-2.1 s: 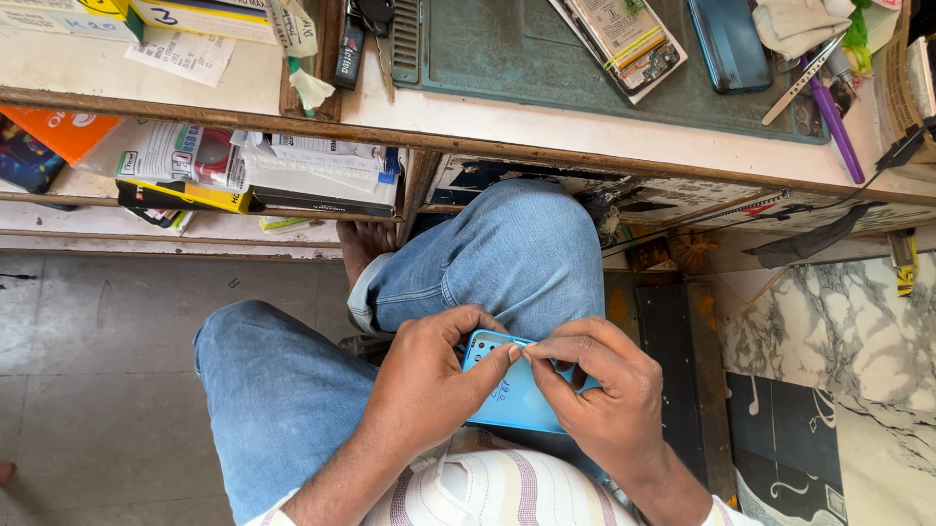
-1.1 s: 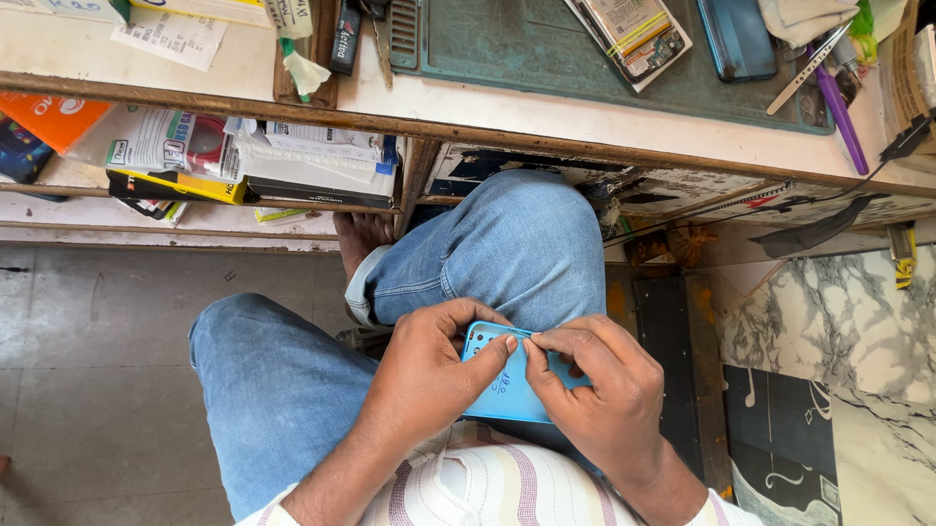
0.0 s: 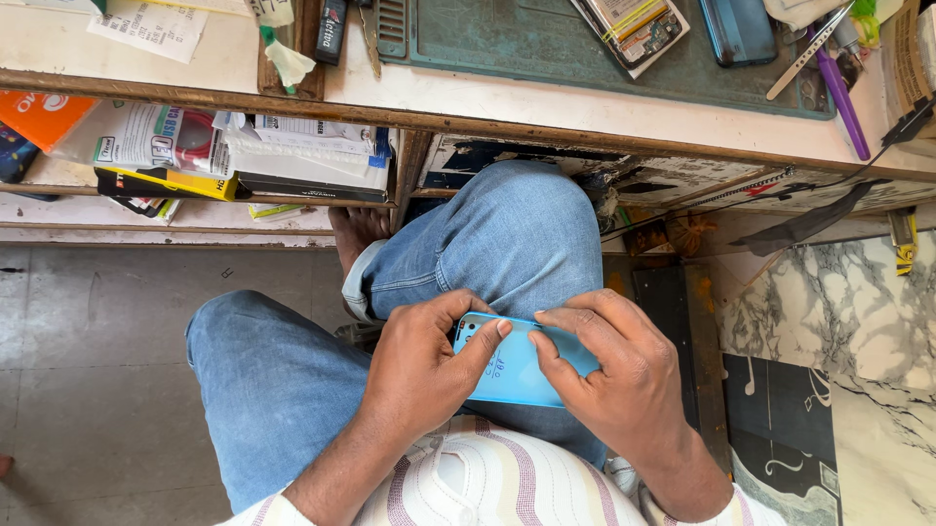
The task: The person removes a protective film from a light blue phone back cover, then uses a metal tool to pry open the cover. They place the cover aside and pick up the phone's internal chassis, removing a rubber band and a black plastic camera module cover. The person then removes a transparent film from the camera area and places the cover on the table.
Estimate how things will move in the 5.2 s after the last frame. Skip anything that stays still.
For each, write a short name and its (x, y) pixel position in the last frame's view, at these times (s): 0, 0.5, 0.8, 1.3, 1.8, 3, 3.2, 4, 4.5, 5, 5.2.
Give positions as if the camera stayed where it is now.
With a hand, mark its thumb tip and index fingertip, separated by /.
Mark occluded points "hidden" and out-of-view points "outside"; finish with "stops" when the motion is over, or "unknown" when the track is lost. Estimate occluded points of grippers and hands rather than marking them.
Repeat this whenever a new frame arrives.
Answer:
light blue phone back cover: (526, 365) (533, 364) (531, 366) (533, 368) (537, 368) (546, 373) (545, 375) (548, 386) (526, 392) (532, 361) (530, 356)
left hand: (505, 324)/(491, 334) (509, 316)/(496, 336) (508, 320)/(494, 337) (506, 317)/(491, 343) (510, 316)/(497, 337) (514, 324)/(496, 357) (515, 323)/(496, 353) (505, 351)/(504, 345) (491, 350)/(503, 340) (489, 327)/(513, 310) (481, 329)/(506, 317)
right hand: (536, 338)/(545, 316) (542, 323)/(555, 315) (537, 325)/(553, 320) (543, 330)/(555, 325) (544, 333)/(552, 326) (551, 329)/(560, 320) (554, 328)/(563, 323) (583, 337)/(565, 328) (555, 333)/(540, 324) (807, 56)/(838, 39) (780, 71)/(818, 47)

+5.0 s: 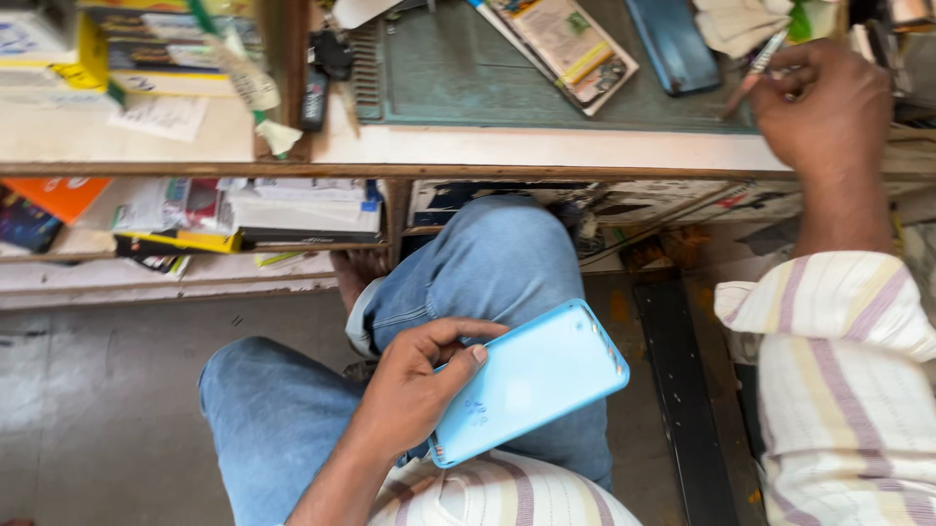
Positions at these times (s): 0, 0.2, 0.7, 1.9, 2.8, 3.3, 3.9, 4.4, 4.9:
light blue phone back cover: (526, 383) (525, 378) (530, 405) (540, 455) (540, 455) (538, 456) (535, 460) (531, 456) (539, 450)
metal tweezers: (758, 70) (758, 75) hidden (567, 354) (565, 356) (564, 355) (569, 349) (560, 365) (538, 378)
left hand: (482, 353)/(505, 335) (476, 356)/(499, 343) (484, 381)/(509, 378) (507, 420)/(526, 413) (507, 421)/(526, 416) (507, 420)/(525, 415) (497, 414)/(528, 412) (480, 367)/(507, 406) (479, 334)/(508, 399)
right hand: (756, 77)/(782, 60) (737, 91)/(768, 67) (879, 119)/(865, 98) (562, 381)/(566, 356) (558, 381)/(562, 356) (554, 378)/(560, 358) (563, 373)/(570, 347) (549, 397)/(558, 360) (511, 401)/(526, 386)

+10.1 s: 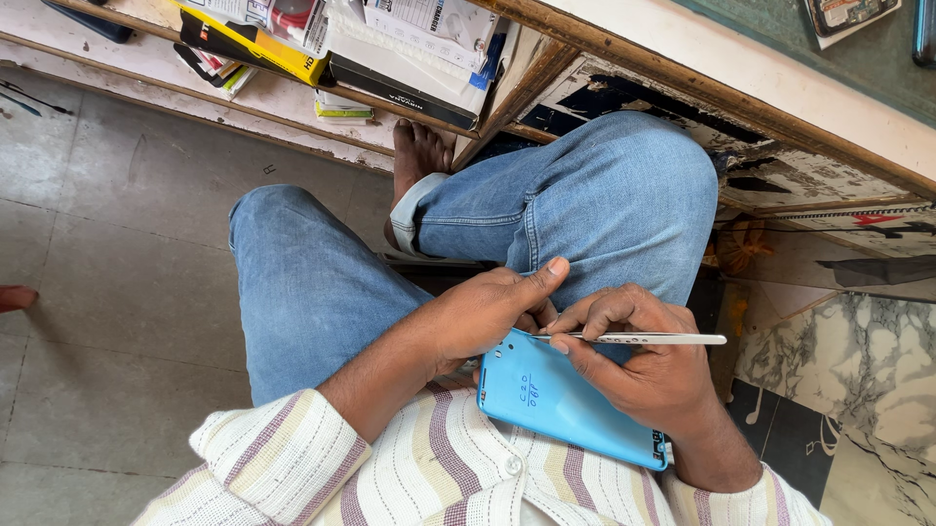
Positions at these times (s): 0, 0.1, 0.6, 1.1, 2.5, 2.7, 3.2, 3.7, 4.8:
light blue phone back cover: (572, 400) (572, 400) (572, 400) (568, 403) (583, 381) (577, 370) stops
metal tweezers: (630, 338) (629, 338) (625, 338) (697, 338) (762, 330) (723, 319) (682, 324) stops
left hand: (559, 264)/(550, 338) (559, 263)/(550, 337) (561, 261)/(549, 336) (562, 270)/(557, 350) (560, 359)/(573, 270) (554, 342)/(566, 259) (567, 341)/(570, 254) stops
right hand: (563, 343)/(589, 338) (563, 341)/(588, 336) (561, 342)/(585, 338) (622, 335)/(625, 326) (779, 306)/(687, 309) (727, 306)/(662, 294) (613, 316)/(620, 299) (610, 311)/(616, 294) (612, 308)/(618, 294)

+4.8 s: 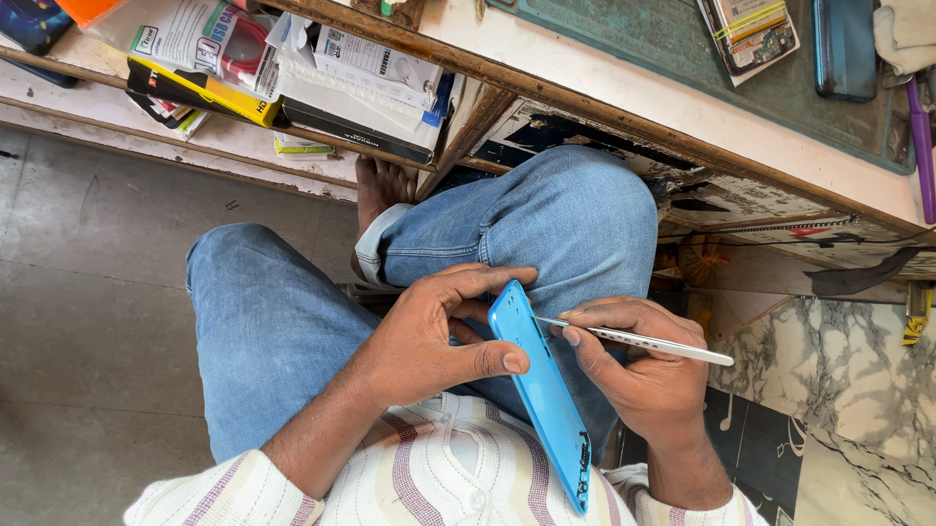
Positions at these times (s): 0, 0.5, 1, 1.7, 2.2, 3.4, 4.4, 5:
light blue phone back cover: (544, 394) (544, 395) (544, 394) (543, 392) (540, 393) (541, 394) (541, 393) (518, 391)
metal tweezers: (635, 339) (636, 340) (633, 338) (631, 336) (631, 338) (647, 345) (644, 345) (682, 325)
left hand: (526, 369)/(528, 277) (525, 368)/(526, 278) (526, 364)/(527, 278) (523, 360)/(527, 278) (517, 358)/(526, 277) (517, 348)/(524, 278) (517, 341)/(523, 278) (478, 328)/(510, 271)
right hand: (571, 332)/(576, 317) (570, 331)/(576, 316) (568, 331)/(572, 314) (568, 330)/(571, 315) (569, 331)/(574, 317) (574, 352)/(582, 343) (572, 345)/(581, 337) (631, 327)/(615, 332)

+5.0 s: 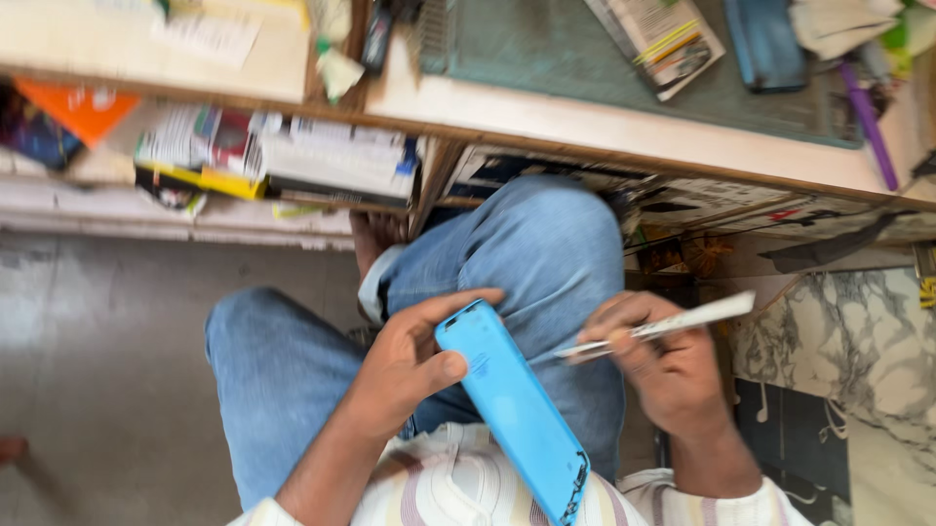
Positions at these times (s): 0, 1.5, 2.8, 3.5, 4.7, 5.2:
light blue phone back cover: (515, 412) (491, 378) (480, 341) (473, 355) stops
metal tweezers: (657, 327) (805, 58) stops
dark blue phone cover: (763, 35) (763, 35) (763, 35) (763, 35) (742, 8) outside
left hand: (464, 359)/(496, 298) (420, 352)/(455, 281) (409, 313)/(436, 239) (397, 328)/(436, 250) (404, 326)/(440, 259) (407, 328)/(445, 260)
right hand: (615, 335)/(603, 341) (746, 155)/(766, 132) (571, 321)/(518, 331) (660, 147)/(700, 99) (734, 79)/(770, 47) (806, 42)/(818, 20)

